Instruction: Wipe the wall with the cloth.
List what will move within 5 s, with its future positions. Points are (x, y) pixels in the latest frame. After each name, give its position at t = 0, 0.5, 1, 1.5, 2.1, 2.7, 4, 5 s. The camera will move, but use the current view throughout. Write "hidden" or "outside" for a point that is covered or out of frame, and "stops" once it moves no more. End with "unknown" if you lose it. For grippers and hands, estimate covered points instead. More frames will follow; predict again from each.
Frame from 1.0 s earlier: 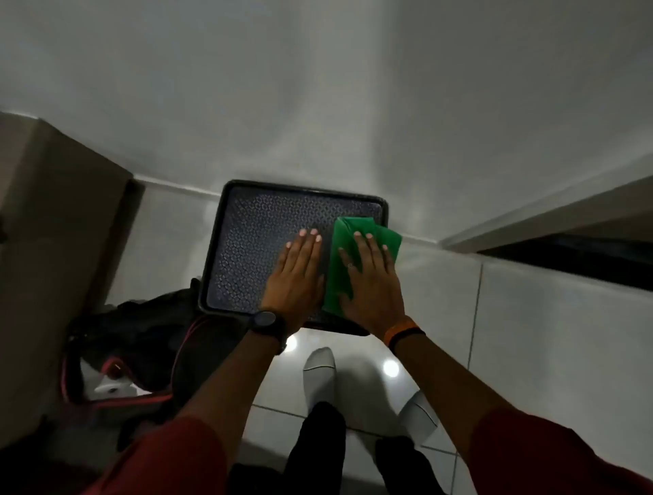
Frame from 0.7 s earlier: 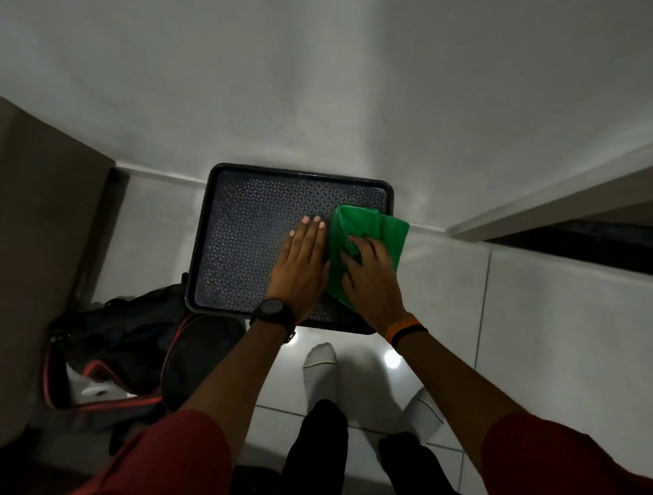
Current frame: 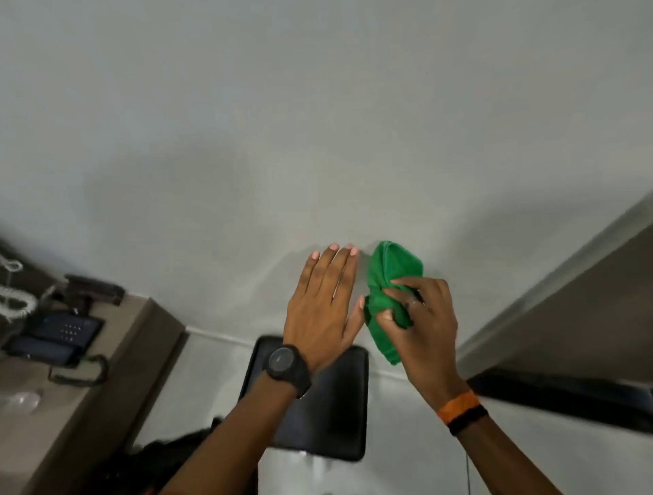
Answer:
green cloth: (392, 291) hidden hidden hidden hidden hidden hidden outside

